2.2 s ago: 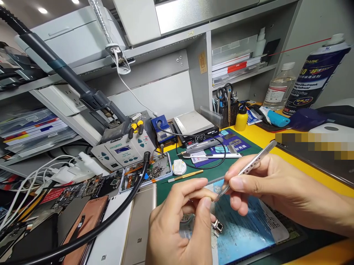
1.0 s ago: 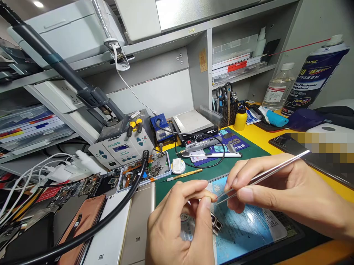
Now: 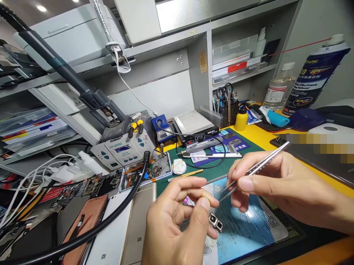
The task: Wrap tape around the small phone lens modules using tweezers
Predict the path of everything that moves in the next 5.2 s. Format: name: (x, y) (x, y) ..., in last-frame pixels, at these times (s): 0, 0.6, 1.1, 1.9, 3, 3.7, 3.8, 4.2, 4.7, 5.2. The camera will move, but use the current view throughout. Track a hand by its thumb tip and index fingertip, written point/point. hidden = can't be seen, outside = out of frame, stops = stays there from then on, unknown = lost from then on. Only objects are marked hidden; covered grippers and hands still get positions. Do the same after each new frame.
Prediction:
metal tweezers: (254, 169) (250, 162) (251, 162) (252, 162) (253, 137) (218, 162) (217, 160) (218, 159) (219, 152) (213, 153)
right hand: (241, 189)/(236, 182) (238, 179)/(233, 175) (239, 179)/(234, 174) (240, 178)/(233, 173) (225, 144)/(233, 154) (213, 153)/(219, 159) (214, 151)/(220, 157) (216, 152)/(219, 157) (219, 146)/(219, 149) (203, 169)/(202, 167)

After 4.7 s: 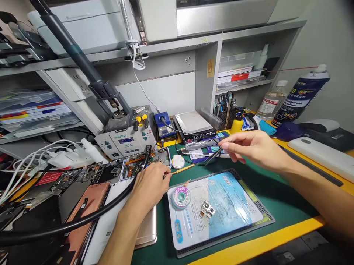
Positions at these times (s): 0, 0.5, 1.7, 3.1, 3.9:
metal tweezers: (218, 152) (212, 152) (206, 157) (210, 153) (214, 154)
left hand: (166, 173)/(171, 176) (166, 172)/(170, 175) (165, 173)/(170, 177) (190, 179)/(198, 177) (194, 172)/(198, 186)
right hand: (219, 146)/(217, 149) (202, 165)/(201, 163) (197, 165)/(197, 168) (205, 160)/(200, 158) (208, 166)/(204, 161)

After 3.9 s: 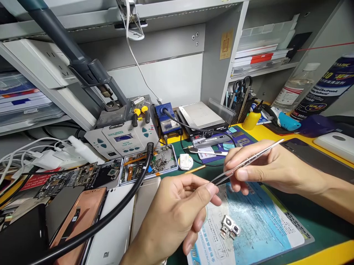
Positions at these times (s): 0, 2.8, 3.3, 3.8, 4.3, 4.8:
metal tweezers: (247, 161) (262, 145) (254, 142) (246, 142) (251, 142) (287, 166)
small round green and white spool: (194, 211) (194, 211) (194, 211) (194, 211) (197, 197) (228, 195)
left hand: (215, 183)/(221, 202) outside unknown
right hand: (238, 177)/(230, 170) (241, 138)/(233, 148) (232, 141)/(228, 146) (237, 134)/(232, 140) (238, 136)/(237, 144) (276, 187)/(241, 167)

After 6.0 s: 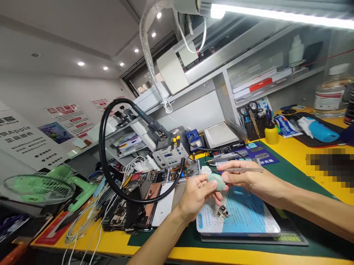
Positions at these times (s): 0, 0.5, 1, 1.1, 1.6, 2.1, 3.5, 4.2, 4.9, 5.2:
metal tweezers: (242, 170) (240, 171) (250, 157) (251, 154) (249, 154) stops
small round green and white spool: (216, 182) (213, 185) (191, 170) (192, 173) (194, 169) (194, 171) (197, 173) stops
left hand: (221, 182)/(223, 186) (219, 185)/(220, 190) (193, 169)/(194, 170) (192, 169)/(192, 169) (196, 168)/(196, 166) (196, 167)/(195, 166) (199, 174)/(199, 169) (198, 180)/(197, 174) stops
right hand: (221, 175)/(217, 170) (219, 178)/(216, 173) (228, 156)/(225, 154) (229, 155)/(226, 154) (229, 158)/(225, 157) stops

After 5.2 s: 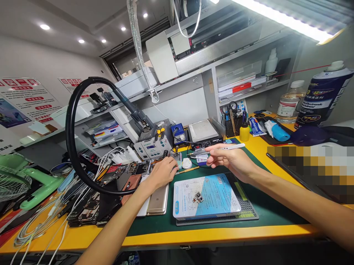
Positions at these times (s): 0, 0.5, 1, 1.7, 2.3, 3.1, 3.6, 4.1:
small blue-handled screwdriver: hidden hidden hidden hidden hidden hidden (166, 170) (151, 167)
right hand: (208, 152)/(205, 150) (208, 153)/(205, 151) (209, 153)/(206, 150) (210, 154)/(206, 151) (209, 152)/(205, 151) (209, 152)/(205, 150) (209, 152)/(206, 150) (206, 145)/(206, 150)

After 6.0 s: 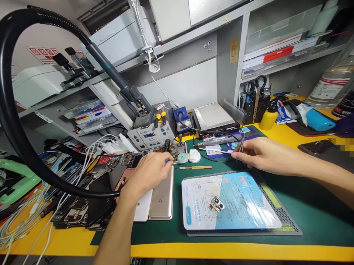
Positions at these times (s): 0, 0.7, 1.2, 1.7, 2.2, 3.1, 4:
metal tweezers: (241, 146) (241, 145) (241, 145) (241, 144) (240, 144) (239, 145) (249, 136)
left hand: (170, 161)/(171, 163) (183, 172)/(180, 168) (181, 172)/(177, 168) (175, 165)/(172, 157) (182, 164)/(178, 158) (187, 166)/(190, 167) (202, 223)/(211, 179)
right hand: (229, 156)/(244, 161) (230, 154)/(244, 163) (229, 153)/(245, 162) (228, 154)/(243, 162) (229, 155)/(244, 162) (230, 154)/(244, 162) (230, 143)/(241, 152)

